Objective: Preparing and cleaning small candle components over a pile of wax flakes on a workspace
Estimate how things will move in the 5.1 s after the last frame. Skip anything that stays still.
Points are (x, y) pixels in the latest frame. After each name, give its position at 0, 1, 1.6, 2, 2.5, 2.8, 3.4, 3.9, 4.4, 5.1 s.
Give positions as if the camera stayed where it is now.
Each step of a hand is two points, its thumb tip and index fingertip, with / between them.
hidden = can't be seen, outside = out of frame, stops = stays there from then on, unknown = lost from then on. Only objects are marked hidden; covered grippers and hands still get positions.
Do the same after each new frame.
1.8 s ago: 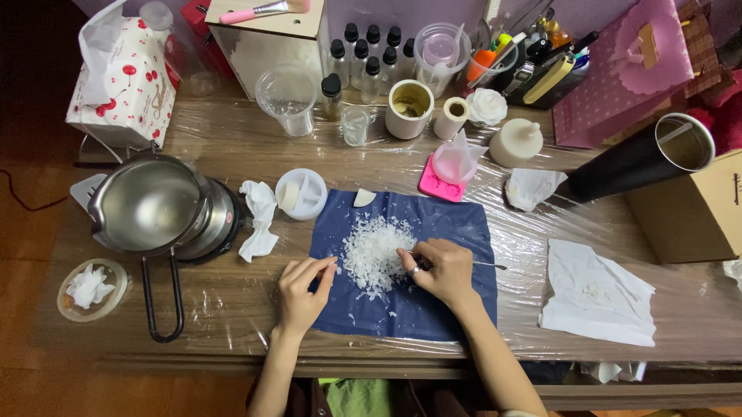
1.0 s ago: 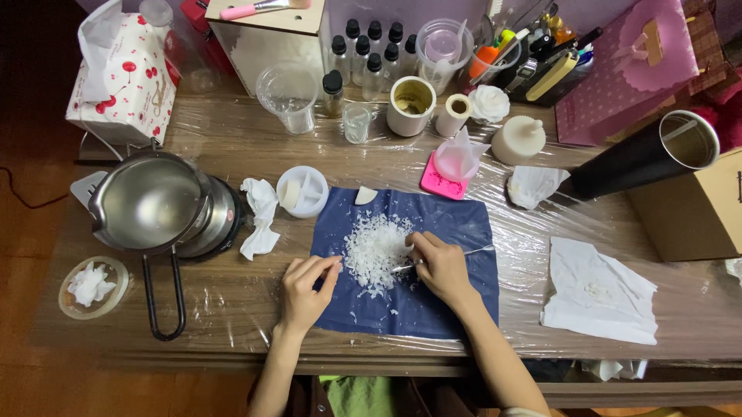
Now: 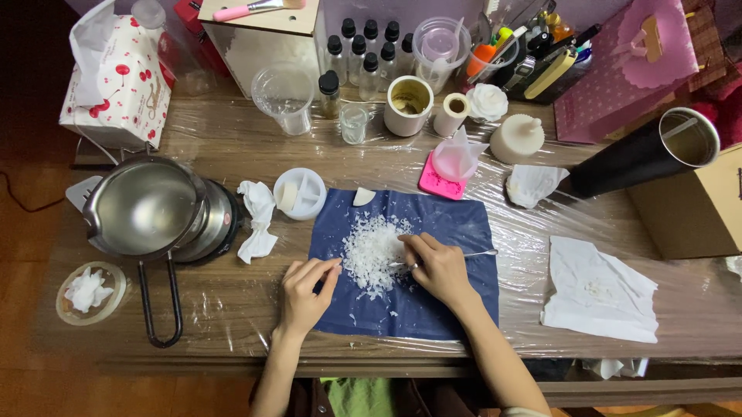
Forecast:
thin metal spatula tool: (445, 258) (445, 258) (445, 258) (444, 260) (438, 258) (438, 258) (416, 334) (400, 343) (430, 322) (439, 310)
left hand: (338, 265)/(343, 263) (337, 265)/(342, 253) (338, 265)/(344, 260) (339, 266)/(346, 262) (307, 264)/(325, 258) (329, 329)/(342, 332) (352, 343)/(346, 346) (354, 294)/(350, 298) (347, 303)/(344, 297) (346, 298)/(349, 296)
right hand: (409, 255)/(404, 244) (407, 253)/(400, 250) (406, 252)/(404, 245) (410, 253)/(407, 251) (403, 248)/(397, 245) (385, 273)/(393, 242) (381, 343)/(380, 347) (368, 348)/(369, 352) (389, 321)/(384, 308) (389, 307)/(404, 305)

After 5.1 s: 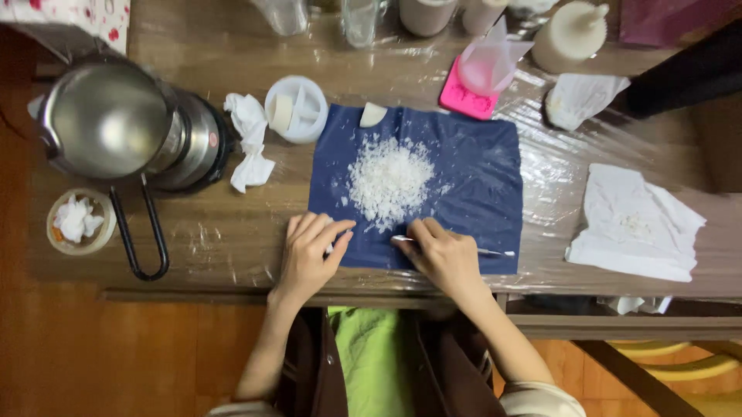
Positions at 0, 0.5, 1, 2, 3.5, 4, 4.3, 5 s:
thin metal spatula tool: (453, 246) (463, 249) (482, 210) (487, 183) (483, 183) (465, 185) hidden hidden
small white wax piece: (329, 248) (331, 245) hidden hidden (365, 206) hidden hidden hidden
left hand: (350, 231)/(353, 229) (357, 251)/(353, 230) (369, 204)/(381, 180) (410, 152)/(423, 149) (402, 157)/(430, 107) (389, 147)/(426, 95) (405, 170)/(433, 109) (383, 154)/(422, 113)
right hand: (397, 242)/(414, 240) (407, 260)/(425, 247) (419, 211)/(433, 195) (452, 173)/(441, 157) (461, 152)/(430, 140) (430, 170)/(422, 124) (433, 160)/(421, 129) (475, 166)/(431, 104)

